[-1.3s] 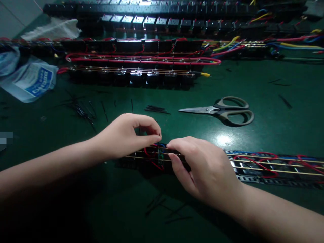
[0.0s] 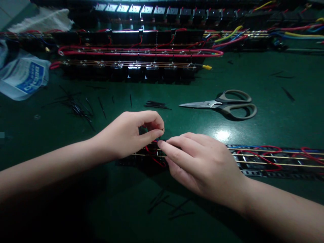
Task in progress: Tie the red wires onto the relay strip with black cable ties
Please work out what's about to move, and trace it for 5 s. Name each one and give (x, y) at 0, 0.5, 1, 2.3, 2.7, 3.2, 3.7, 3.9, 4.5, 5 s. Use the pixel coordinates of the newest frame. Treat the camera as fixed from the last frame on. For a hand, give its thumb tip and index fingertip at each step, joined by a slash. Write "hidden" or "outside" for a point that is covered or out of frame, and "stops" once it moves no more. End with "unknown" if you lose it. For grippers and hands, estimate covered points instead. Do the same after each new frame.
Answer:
right hand: (169, 158)/(159, 145) (169, 157)/(160, 149) (168, 163)/(160, 150) (176, 155)/(169, 152) (171, 160)/(161, 149) (170, 159)/(163, 150) (170, 158)/(164, 151) (169, 158)/(164, 152) (169, 158)/(164, 150) (169, 159)/(162, 149)

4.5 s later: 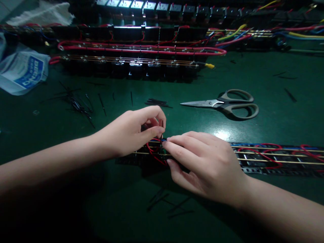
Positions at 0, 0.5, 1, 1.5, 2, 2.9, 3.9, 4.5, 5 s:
left hand: (162, 129)/(162, 129) (163, 132)/(159, 134) (160, 130)/(158, 133) (163, 130)/(160, 135) (164, 130)/(160, 135) (163, 129)/(162, 134) (158, 120)/(156, 121) (127, 110)/(134, 102) (123, 109)/(129, 107)
right hand: (170, 157)/(164, 148) (170, 157)/(163, 148) (168, 159)/(162, 146) (166, 159)/(161, 142) (165, 162)/(163, 142) (168, 159)/(163, 144) (169, 162)/(163, 147) (167, 160)/(162, 144) (167, 159)/(162, 143)

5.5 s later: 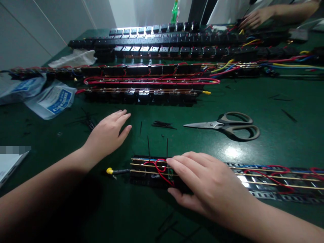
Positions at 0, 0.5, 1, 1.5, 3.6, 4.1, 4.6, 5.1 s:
left hand: (131, 126)/(131, 114) (124, 124)/(131, 117) (131, 127)/(128, 128) (133, 129)/(136, 126) unknown
right hand: (173, 183)/(168, 165) (172, 183)/(168, 164) (173, 183)/(167, 165) (173, 183)/(167, 165) (172, 183)/(168, 166) (173, 183)/(160, 166) (177, 187)/(159, 174) (177, 185)/(165, 177)

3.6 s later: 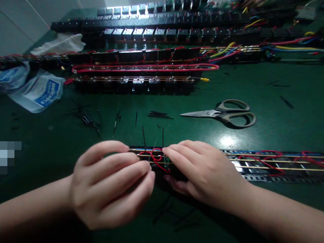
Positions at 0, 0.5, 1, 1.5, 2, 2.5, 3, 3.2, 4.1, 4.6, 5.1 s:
black cable tie: hidden hidden hidden (162, 155) (178, 139) (174, 143) (177, 143) (178, 144) (180, 140) (178, 141) (186, 139)
right hand: (168, 171)/(164, 155) (169, 171)/(156, 155) (173, 174)/(155, 163) (172, 172)/(161, 165) (177, 159)/(170, 155) (182, 148)/(179, 146) (183, 138)/(178, 139) (180, 141)/(177, 143) (183, 135)/(180, 132) (183, 136)/(180, 130) (181, 142)/(190, 134)

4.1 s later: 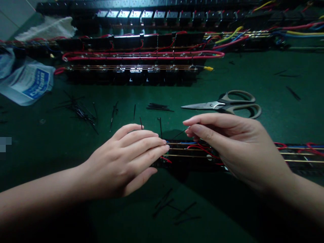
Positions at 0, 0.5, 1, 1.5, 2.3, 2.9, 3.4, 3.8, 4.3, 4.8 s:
black cable tie: (183, 132) (181, 133) (191, 131) (189, 134) (183, 136) (177, 142) (175, 143) (173, 147) hidden hidden
left hand: (152, 167)/(167, 149) (152, 168)/(167, 149) (153, 170)/(173, 153) (149, 162)/(164, 154) (147, 161)/(158, 160) (147, 161)/(157, 160) (147, 164)/(168, 173) (148, 165)/(165, 172) (148, 169)/(165, 175) (147, 169)/(162, 176)
right hand: (186, 127)/(183, 124) (187, 128)/(183, 122) (185, 134)/(195, 126) (190, 124)/(197, 119) (185, 128)/(194, 125) (180, 141)/(182, 140) (181, 142)/(179, 142) (180, 147)/(176, 148) (179, 147)/(174, 149) (179, 147)/(174, 149)

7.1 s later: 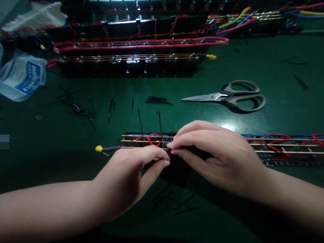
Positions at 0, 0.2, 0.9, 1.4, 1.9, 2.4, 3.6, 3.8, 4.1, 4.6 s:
left hand: (166, 163)/(169, 165) (169, 165)/(172, 169) (174, 164)/(173, 169) (174, 163)/(175, 167) (176, 163)/(175, 168) (175, 162)/(174, 167) (170, 154)/(165, 161) (172, 155)/(167, 151) (172, 160)/(175, 149) (170, 155)/(174, 155)
right hand: (178, 147)/(170, 151) (177, 146)/(170, 148) (179, 149)/(173, 150) (181, 150)/(181, 156) (180, 154)/(183, 164) (181, 156)/(183, 169) (180, 155)/(180, 164) (179, 155)/(179, 163) (180, 154)/(181, 163) (178, 155)/(178, 160)

